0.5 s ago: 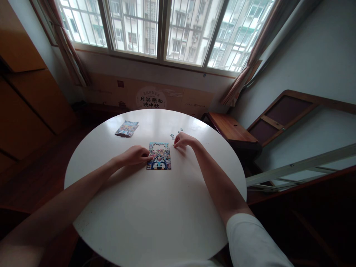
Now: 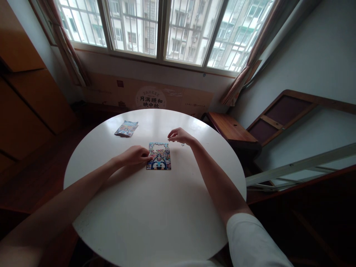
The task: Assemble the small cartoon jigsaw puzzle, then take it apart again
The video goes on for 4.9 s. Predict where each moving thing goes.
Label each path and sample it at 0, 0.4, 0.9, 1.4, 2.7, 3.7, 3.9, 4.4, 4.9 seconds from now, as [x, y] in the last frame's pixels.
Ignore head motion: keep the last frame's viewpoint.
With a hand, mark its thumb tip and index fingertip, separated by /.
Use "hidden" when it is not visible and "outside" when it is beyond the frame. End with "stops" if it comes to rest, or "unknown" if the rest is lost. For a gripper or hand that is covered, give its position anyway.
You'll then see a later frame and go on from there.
small jigsaw piece: [169, 139] [156, 145] [155, 148] [157, 145] [156, 150] [157, 151] hidden hidden hidden
right hand: [169, 141]/[168, 140] [156, 148]/[154, 146] [157, 149]/[154, 149] [158, 146]/[156, 145] [158, 150]/[155, 150] [156, 149]/[156, 149] [158, 142]/[158, 143] [178, 123]/[178, 125] [186, 131]/[186, 133]

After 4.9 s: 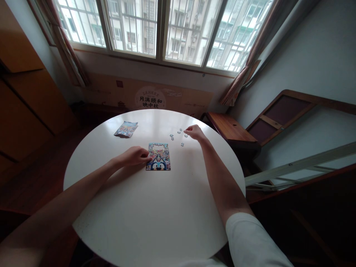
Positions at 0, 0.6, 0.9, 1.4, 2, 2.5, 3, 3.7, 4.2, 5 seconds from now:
small jigsaw piece: [181, 130] [181, 130] [181, 130] [181, 130] [181, 130] [183, 133] [182, 136] [180, 133] [159, 141] [156, 146]
right hand: [185, 132]/[185, 133] [184, 136]/[182, 136] [178, 137]/[178, 136] [184, 136]/[186, 124] [182, 135]/[181, 124] [183, 134]/[185, 132] [182, 136]/[184, 135] [179, 135]/[179, 132] [160, 141]/[158, 139] [158, 147]/[155, 146]

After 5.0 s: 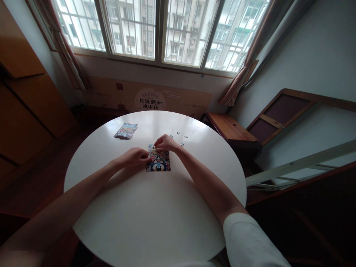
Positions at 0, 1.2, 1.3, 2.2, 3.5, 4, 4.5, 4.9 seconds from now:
left hand: [152, 159]/[141, 162] [153, 158]/[151, 151] stops
right hand: [157, 148]/[154, 147] [157, 147]/[154, 146] [157, 148]/[154, 148] [194, 136]/[193, 133] [191, 137]/[190, 137] [173, 136]/[174, 135] [169, 141]/[169, 140] [169, 140]/[170, 140]

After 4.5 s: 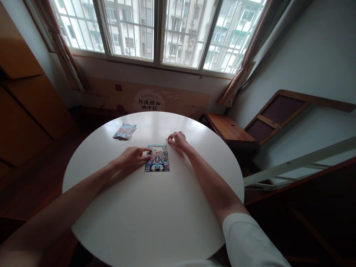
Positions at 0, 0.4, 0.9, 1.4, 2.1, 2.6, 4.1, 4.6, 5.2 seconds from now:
small jigsaw piece: [167, 139] [168, 141] [168, 142] [168, 142] [157, 148] [157, 150] hidden hidden hidden
right hand: [168, 141]/[168, 140] [168, 141]/[168, 140] [168, 143]/[169, 142] [167, 143]/[167, 141] [158, 150]/[156, 149] [158, 150]/[156, 149] [179, 141]/[178, 140] [174, 145]/[174, 143] [170, 141]/[168, 140]

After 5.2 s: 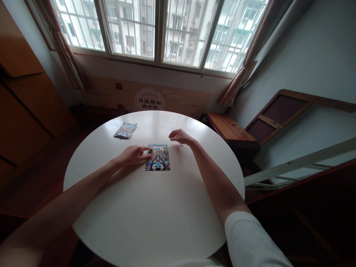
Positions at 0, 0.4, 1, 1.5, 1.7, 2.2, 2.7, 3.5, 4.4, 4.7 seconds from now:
small jigsaw piece: [170, 137] [164, 142] [161, 147] [160, 149] [161, 149] hidden hidden hidden hidden hidden
small jigsaw piece: [178, 133] [178, 133] [178, 133] [178, 133] [178, 133] [178, 133] [178, 133] [178, 135] [176, 139] [173, 138]
right hand: [171, 140]/[169, 139] [164, 143]/[163, 142] [162, 149]/[160, 148] [161, 149]/[161, 149] [161, 149]/[161, 148] [177, 136]/[176, 136] [184, 138]/[185, 135] [179, 137]/[178, 136] [176, 141]/[177, 140] [173, 141]/[174, 138]

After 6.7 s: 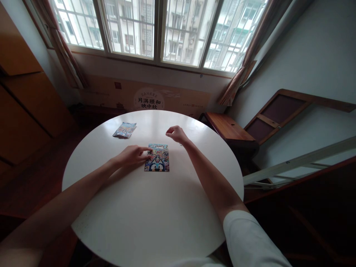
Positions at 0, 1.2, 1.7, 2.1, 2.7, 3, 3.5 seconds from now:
small jigsaw piece: hidden [183, 136] [182, 137] [179, 136] [166, 138] [165, 140] [162, 145]
right hand: [167, 134]/[166, 135] [184, 137]/[185, 134] [182, 139]/[184, 137] [177, 137]/[179, 135] [168, 139]/[166, 138] [168, 141]/[165, 139] [165, 145]/[162, 145]

